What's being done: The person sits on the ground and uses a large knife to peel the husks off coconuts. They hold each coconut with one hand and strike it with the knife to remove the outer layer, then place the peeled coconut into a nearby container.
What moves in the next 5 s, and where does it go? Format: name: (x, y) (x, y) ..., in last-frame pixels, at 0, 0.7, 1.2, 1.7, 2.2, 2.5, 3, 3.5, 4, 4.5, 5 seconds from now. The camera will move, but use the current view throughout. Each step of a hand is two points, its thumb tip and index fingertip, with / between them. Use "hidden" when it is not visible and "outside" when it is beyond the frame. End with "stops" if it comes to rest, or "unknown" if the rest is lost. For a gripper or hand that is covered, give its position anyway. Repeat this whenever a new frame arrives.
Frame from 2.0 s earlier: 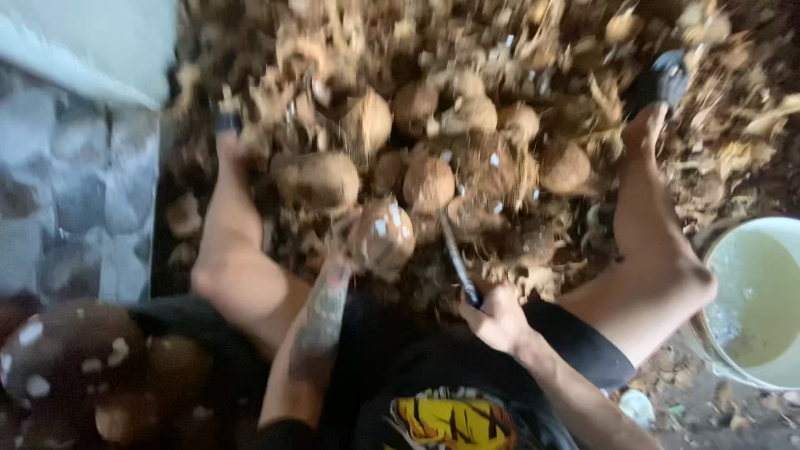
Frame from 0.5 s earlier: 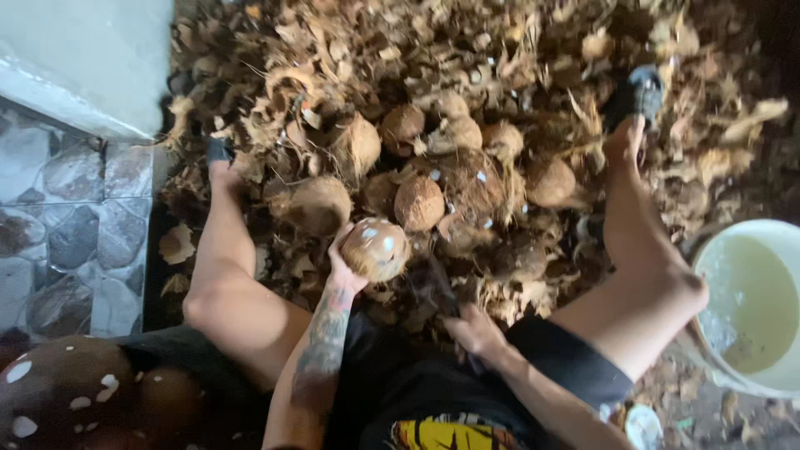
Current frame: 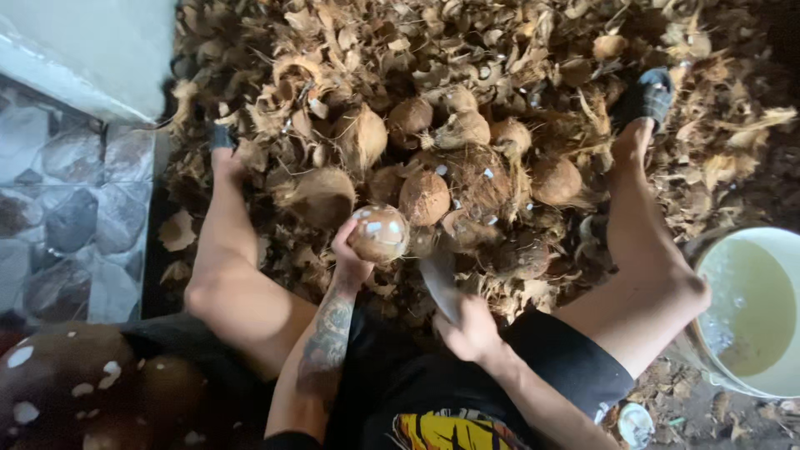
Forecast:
large curved knife: (440, 285) (447, 281) (427, 287) (515, 237) (461, 277) (436, 284) (409, 282) (484, 302) (464, 283) (417, 270) (541, 375)
brown coconut with white spots: (379, 234) (380, 252) (380, 252) (382, 236) (375, 242) (380, 241) (380, 244) (375, 241) (380, 243) (374, 235) (381, 243)
left hand: (355, 227)/(374, 219) (350, 231)/(376, 228) (355, 230)/(372, 228) (356, 228)/(374, 226) (346, 224)/(366, 223) (378, 248)/(360, 228) (373, 277)/(367, 227) (362, 221)/(375, 225) (374, 238)/(379, 226) (341, 250)/(349, 243) (366, 223)/(385, 230)
right hand: (450, 311)/(452, 333) (455, 328)/(470, 349) (440, 327)/(450, 337) (446, 328)/(448, 334) (461, 318)/(460, 321) (453, 326)/(451, 332) (431, 350)/(435, 355) (455, 377)/(456, 388) (452, 329)/(458, 331) (438, 340)/(449, 350) (457, 353)/(455, 385)

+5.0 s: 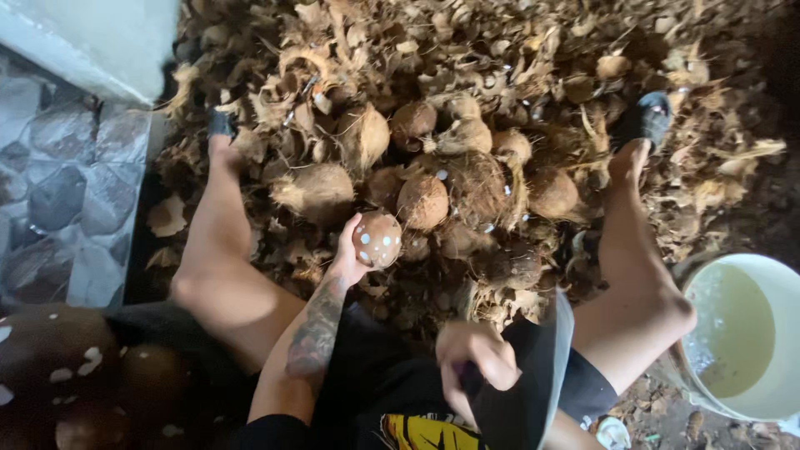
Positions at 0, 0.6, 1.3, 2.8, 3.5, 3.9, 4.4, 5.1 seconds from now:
large curved knife: (535, 381) (555, 346) (503, 253) (462, 293) (430, 288) (564, 385) (499, 282) (589, 395)
left hand: (362, 219)/(381, 228) (363, 222)/(377, 232) (347, 222)/(374, 215) (372, 237)/(367, 220) (357, 221)/(373, 228) (361, 226)/(381, 237) (348, 221)/(373, 224) (352, 227)/(371, 228)
right hand: (453, 355)/(448, 387) (458, 336)/(475, 322) (457, 361)/(461, 360) (456, 319)/(456, 343) (436, 326)/(439, 331) (466, 344)/(468, 349) (449, 339)/(459, 346) (461, 328)/(464, 349)

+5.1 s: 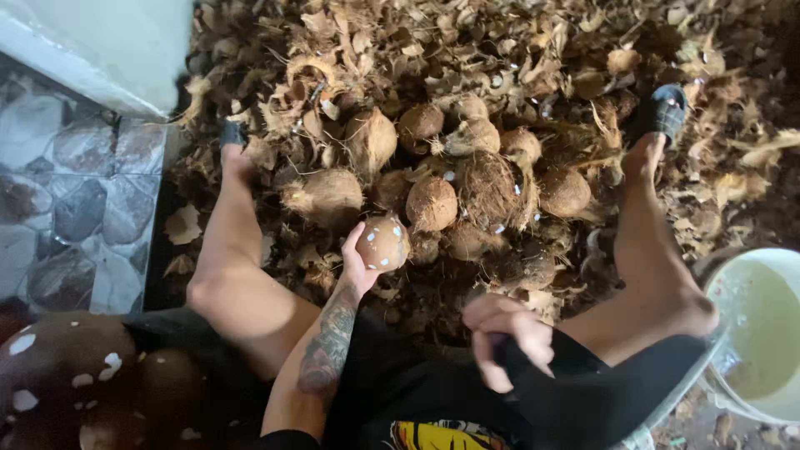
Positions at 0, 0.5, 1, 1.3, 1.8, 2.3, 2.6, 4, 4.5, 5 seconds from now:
large curved knife: (606, 394) (569, 310) (504, 276) (433, 285) (575, 397) (597, 343) (455, 279) (478, 301) (576, 362) (496, 270)
left hand: (364, 227)/(383, 228) (372, 219)/(388, 227) (368, 231)/(377, 230) (365, 233)/(375, 231) (362, 234)/(378, 233) (361, 227)/(376, 228) (345, 225)/(368, 216) (359, 232)/(372, 230) (357, 224)/(375, 227) (352, 230)/(373, 226)
right hand: (474, 326)/(477, 348) (466, 331)/(468, 335) (475, 317)/(476, 342) (449, 336)/(456, 345) (466, 366)/(464, 342) (483, 339)/(484, 349) (453, 328)/(465, 360) (474, 380)/(496, 377) (472, 328)/(474, 338) (468, 318)/(468, 333)

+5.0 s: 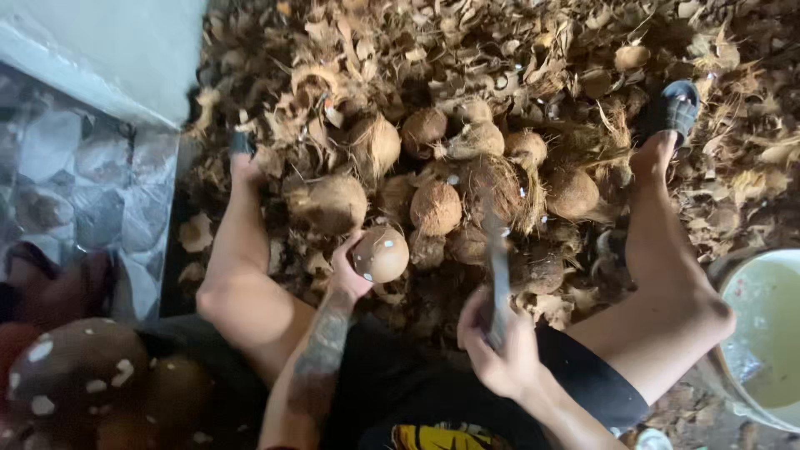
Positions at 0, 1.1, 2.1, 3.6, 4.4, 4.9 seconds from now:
large curved knife: (498, 275) (467, 285) (454, 254) (448, 152) (453, 164) (453, 164)
brown coconut with white spots: (380, 254) (375, 241) (380, 245) (396, 254) (247, 284) outside
left hand: (357, 236)/(379, 231) (344, 225)/(362, 224) (344, 239)/(379, 230) (377, 233)/(388, 237) (140, 319)/(180, 259) outside
right hand: (470, 324)/(470, 339) (460, 316)/(460, 315) (462, 318)/(463, 304) (463, 212)/(465, 191) (285, 309)/(271, 248) outside/(151, 448)

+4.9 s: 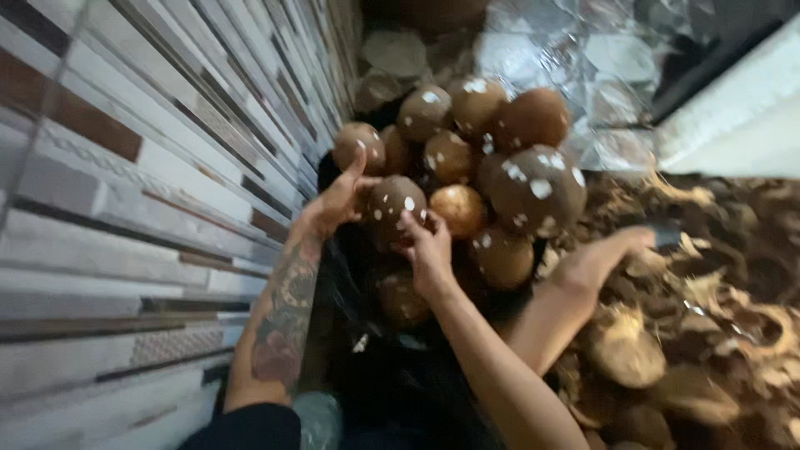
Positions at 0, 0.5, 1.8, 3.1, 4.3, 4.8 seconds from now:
dark fibrous coconut: hidden hidden outside outside (610, 419) (595, 415)
left hand: (363, 150)/(398, 184) (341, 156)/(384, 187) outside outside (623, 409)/(610, 392) (606, 403)/(596, 390)
right hand: (403, 214)/(422, 215) (400, 243)/(423, 227) outside outside outside outside

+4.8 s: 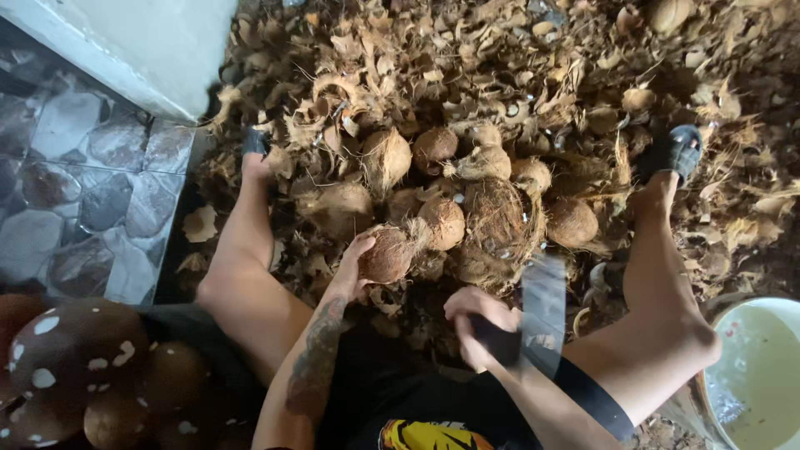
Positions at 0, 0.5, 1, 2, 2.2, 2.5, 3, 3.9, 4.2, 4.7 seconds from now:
large curved knife: (535, 323) (569, 338) (555, 272) (454, 235) (479, 220) (473, 216) (663, 145) (555, 247) (449, 286) (473, 220)
dark fibrous coconut: (384, 254) (391, 257) (391, 250) (398, 265) (395, 267) (410, 280) (380, 260) (400, 256) (389, 257) (411, 272)
left hand: (375, 242)/(375, 236) (377, 245)/(387, 238) (375, 244)/(388, 241) (363, 239)/(392, 238) (372, 244)/(392, 249) (402, 265)/(420, 253) (360, 245)/(382, 239) (384, 233)/(400, 238) (379, 237)/(389, 246) (400, 263)/(407, 257)
right hand: (455, 321)/(458, 326) (476, 324)/(468, 329) (486, 326)/(479, 334) (421, 292)/(432, 277) (443, 289)/(450, 267) (450, 287)/(453, 262) (592, 188)/(611, 176) (494, 282)/(494, 282) (451, 328)/(452, 330) (439, 265)/(445, 288)

